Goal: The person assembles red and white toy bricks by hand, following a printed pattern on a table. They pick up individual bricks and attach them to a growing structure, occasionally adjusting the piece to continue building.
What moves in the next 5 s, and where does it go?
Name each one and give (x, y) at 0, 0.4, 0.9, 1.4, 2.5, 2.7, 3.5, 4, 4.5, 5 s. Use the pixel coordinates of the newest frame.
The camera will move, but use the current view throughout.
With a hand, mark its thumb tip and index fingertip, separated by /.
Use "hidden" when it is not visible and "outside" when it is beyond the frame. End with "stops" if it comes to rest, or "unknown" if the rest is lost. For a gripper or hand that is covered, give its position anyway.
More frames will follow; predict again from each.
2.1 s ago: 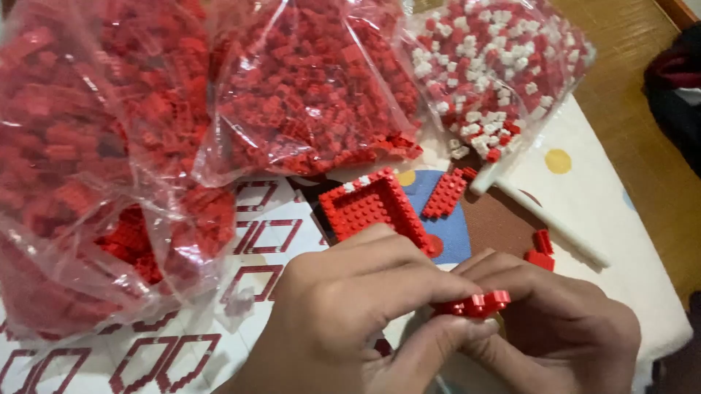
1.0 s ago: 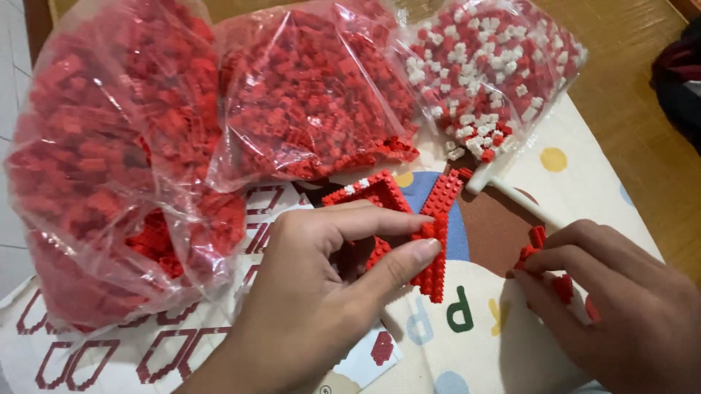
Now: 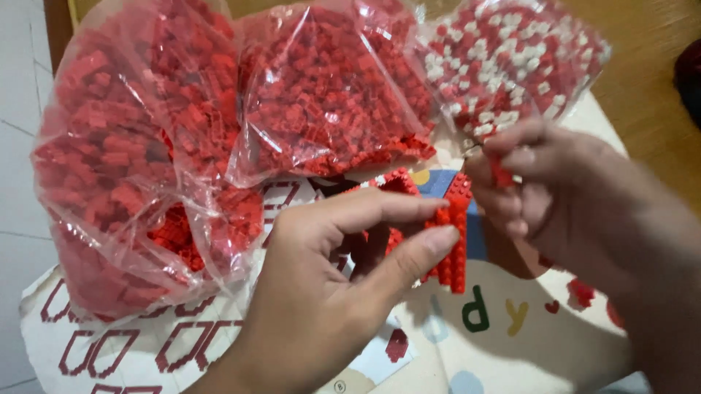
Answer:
flat red brick assembly: (447, 246) (429, 221) (436, 231) (437, 229) (435, 224) (433, 223) (429, 223) (428, 231) stops
small red brick: (501, 170) (462, 172) (455, 209) (453, 212) (446, 214) (447, 214) (442, 217) (441, 225) stops
left hand: (449, 239)/(455, 216) (426, 213)/(432, 184) (438, 224)/(441, 194) (435, 225)/(441, 199) (435, 222)/(441, 196) (434, 225)/(439, 193) (424, 227)/(434, 200) (423, 233)/(432, 216) (423, 236)/(434, 220) (425, 236)/(433, 224)
right hand: (517, 165)/(498, 151) (470, 187)/(451, 143) (464, 223)/(443, 183) (465, 221)/(451, 191) (459, 227)/(445, 190) (458, 225)/(447, 193) (447, 230)/(439, 205) (441, 233)/(440, 215) (439, 232)/(442, 220) (434, 232)/(438, 222)

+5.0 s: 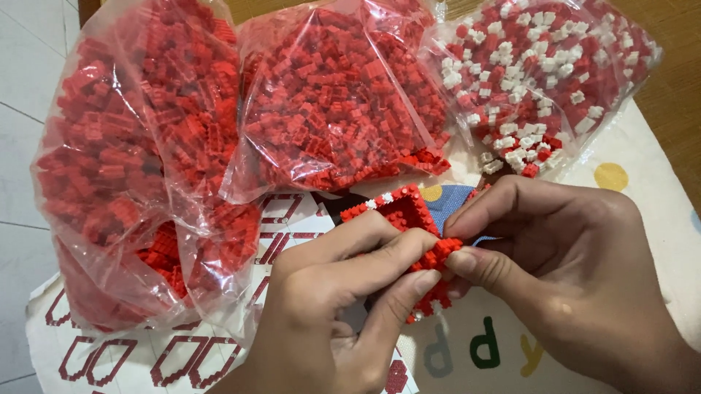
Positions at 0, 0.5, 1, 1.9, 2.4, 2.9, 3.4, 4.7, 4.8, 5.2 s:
flat red brick assembly: (436, 258) (435, 272) (453, 322) (403, 290) (432, 288) (433, 278) (430, 285) (462, 273) stops
small red brick: (451, 247) (461, 259) (496, 318) hidden hidden hidden hidden hidden hidden hidden
small red brick: hidden hidden hidden (593, 271) (559, 266) (534, 266) (499, 266) (486, 280) (484, 277) (479, 281)
left hand: (431, 268)/(442, 253) (447, 292)/(469, 269) (483, 354)/(499, 304) (423, 293)/(427, 289) (441, 279)/(453, 261) (424, 246)/(454, 213) (428, 252)/(454, 227) (461, 290)/(462, 245) stops
right hand: (446, 256)/(450, 245) (459, 277)/(468, 256) (504, 324)/(509, 311) (592, 238)/(595, 237) (559, 256)/(589, 267) (544, 245)/(530, 228) (507, 272)/(505, 258) (479, 294)/(510, 248) (482, 291)/(517, 245) (470, 291)/(498, 271)

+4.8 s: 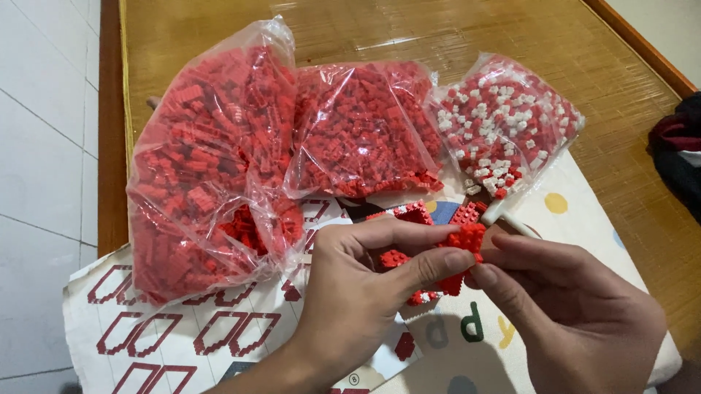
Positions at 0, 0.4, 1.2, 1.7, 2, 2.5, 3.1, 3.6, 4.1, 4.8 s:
flat red brick assembly: (462, 254) (462, 254) (463, 258) (465, 258) (464, 259) (461, 255) (460, 252) (433, 241) (425, 222) (435, 233)
small red brick: hidden hidden hidden hidden hidden hidden hidden hidden (561, 310) (553, 297)
left hand: (467, 255)/(464, 234) (464, 256)/(461, 233) (464, 255)/(464, 236) (465, 258)/(462, 239) (467, 260)/(465, 239) (462, 259)/(463, 242) (465, 260)/(465, 244) (433, 219)/(434, 209) (433, 228)/(418, 190) (445, 237)/(433, 199)
right hand: (476, 271)/(498, 240) (468, 271)/(487, 256) (472, 281)/(493, 265) (470, 278)/(491, 263) (471, 280)/(491, 265) (468, 277)/(486, 267) (467, 279)/(503, 270) (535, 301)/(536, 280) (569, 317)/(555, 303) (559, 308)/(546, 287)

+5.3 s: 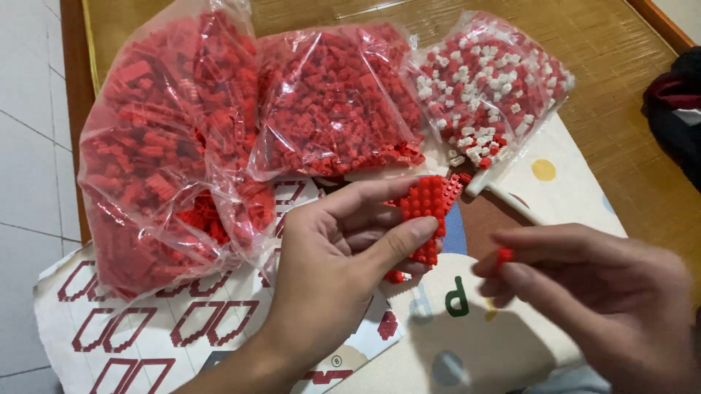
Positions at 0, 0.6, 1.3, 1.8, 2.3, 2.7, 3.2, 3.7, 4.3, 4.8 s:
small red brick: (504, 258) (448, 245) (448, 242) (446, 242) (449, 242) stops
left hand: (431, 229)/(423, 178) (432, 236)/(425, 181) (435, 235)/(426, 182) (435, 236)/(429, 185) (436, 237)/(429, 188) stops
right hand: (506, 280)/(492, 241) (454, 267)/(446, 245) (445, 255)/(451, 241) (443, 255)/(448, 242) (447, 253)/(450, 244) (446, 251)/(452, 243) (443, 254)/(450, 244) (445, 251)/(451, 244) (448, 253)/(451, 244) (450, 258)/(449, 248)

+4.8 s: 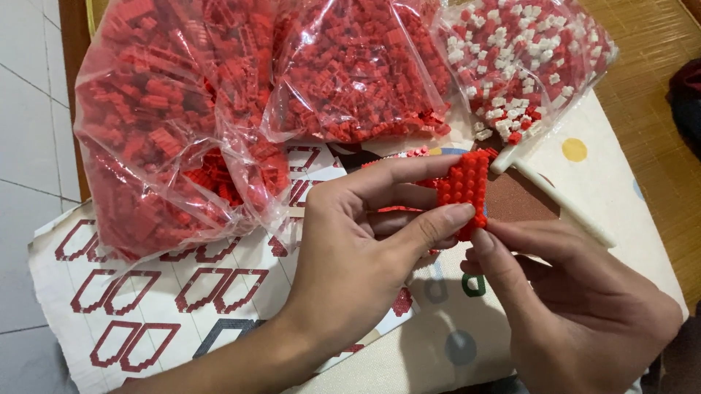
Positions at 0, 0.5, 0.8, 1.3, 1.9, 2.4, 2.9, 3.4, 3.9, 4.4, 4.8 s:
flat red brick assembly: (463, 193) (464, 194) (464, 196) (460, 194) (459, 192) (450, 194) (502, 204) (501, 210) (505, 226) (503, 231) (462, 187)
small red brick: (480, 221) (480, 222) (478, 225) (475, 223) (472, 221) (464, 222) (493, 243) hidden hidden hidden hidden
left hand: (469, 213)/(463, 162) (472, 216)/(466, 158) (477, 220)/(470, 161) (468, 216)/(462, 156) (463, 214)/(463, 166) (455, 211)/(455, 170) (483, 223)/(496, 171) (482, 227)/(491, 179) (480, 233)/(496, 209) (484, 238)/(492, 210) (464, 201)/(461, 161)
right hand: (477, 234)/(477, 224) (478, 232)/(478, 226) (471, 232)/(469, 233) (465, 232)/(474, 230) (467, 236)/(480, 229) (457, 235)/(469, 229) (484, 267)/(508, 216) (477, 257)/(492, 219) (471, 265)/(482, 239) (479, 261)/(494, 261) (563, 209)/(551, 187)

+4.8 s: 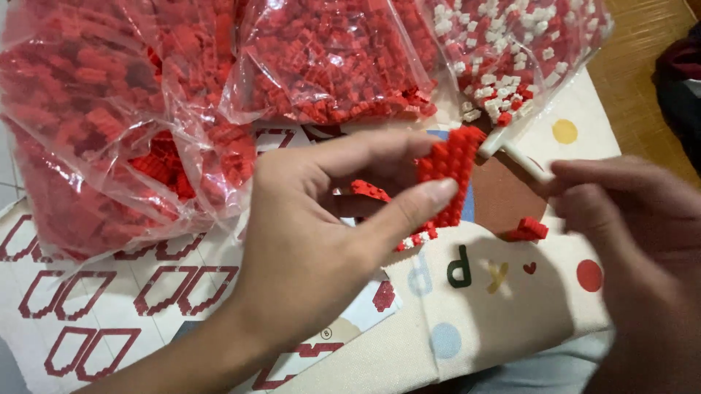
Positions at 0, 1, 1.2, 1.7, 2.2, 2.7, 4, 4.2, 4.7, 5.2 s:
flat red brick assembly: (447, 175) (430, 149) (434, 147) (418, 152) (411, 125) stops
small red brick: (513, 235) (513, 235) (527, 225) (493, 172) (446, 99) (436, 98) (438, 102) stops
left hand: (449, 191)/(446, 146) (434, 162)/(427, 120) (437, 162)/(430, 112) (424, 154)/(419, 124) (410, 126)/(407, 107) (417, 128)/(409, 101) (416, 129)/(410, 100) (420, 130)/(415, 104) (423, 134)/(417, 100) (414, 134)/(412, 104)
right hand: (553, 195)/(541, 172) (547, 182)/(547, 149) (523, 242)/(516, 225) (483, 63)/(447, 8) (446, 126)/(425, 86) (438, 128)/(426, 90) (436, 126)/(429, 100) (437, 127)/(432, 94) (436, 128)/(429, 103) (433, 128)/(416, 94)

